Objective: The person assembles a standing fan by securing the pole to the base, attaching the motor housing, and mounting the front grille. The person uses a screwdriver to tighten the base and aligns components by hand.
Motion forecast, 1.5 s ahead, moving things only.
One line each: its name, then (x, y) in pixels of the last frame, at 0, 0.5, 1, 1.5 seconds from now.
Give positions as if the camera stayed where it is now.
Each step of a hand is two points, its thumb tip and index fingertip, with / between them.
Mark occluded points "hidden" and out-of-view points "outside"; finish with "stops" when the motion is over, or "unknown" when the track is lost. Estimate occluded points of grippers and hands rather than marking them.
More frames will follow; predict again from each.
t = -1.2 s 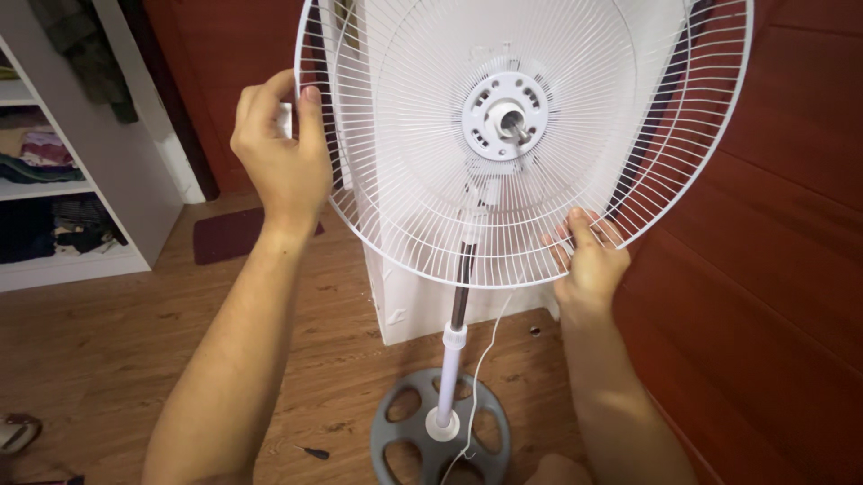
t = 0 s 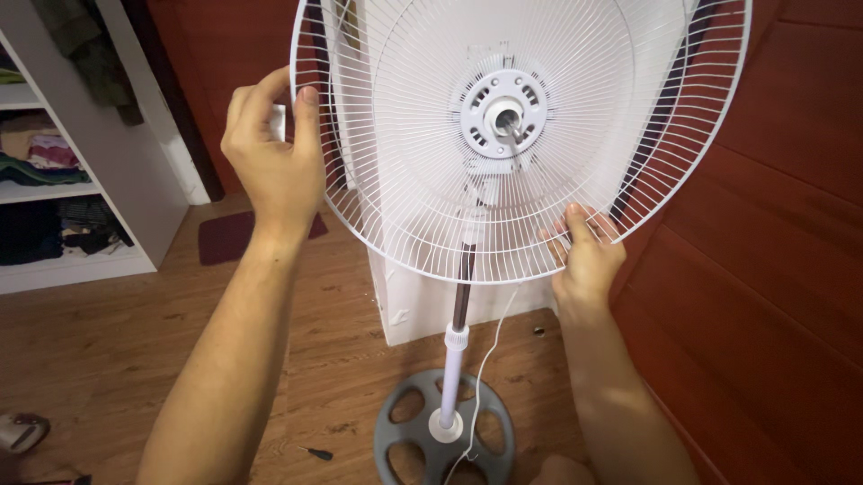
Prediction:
white plastic lock nut: (278, 123) (382, 197) (442, 213) (463, 219)
left hand: (309, 89)/(297, 74) (397, 206)/(380, 160) (474, 229)/(426, 162) (474, 228)/(457, 181)

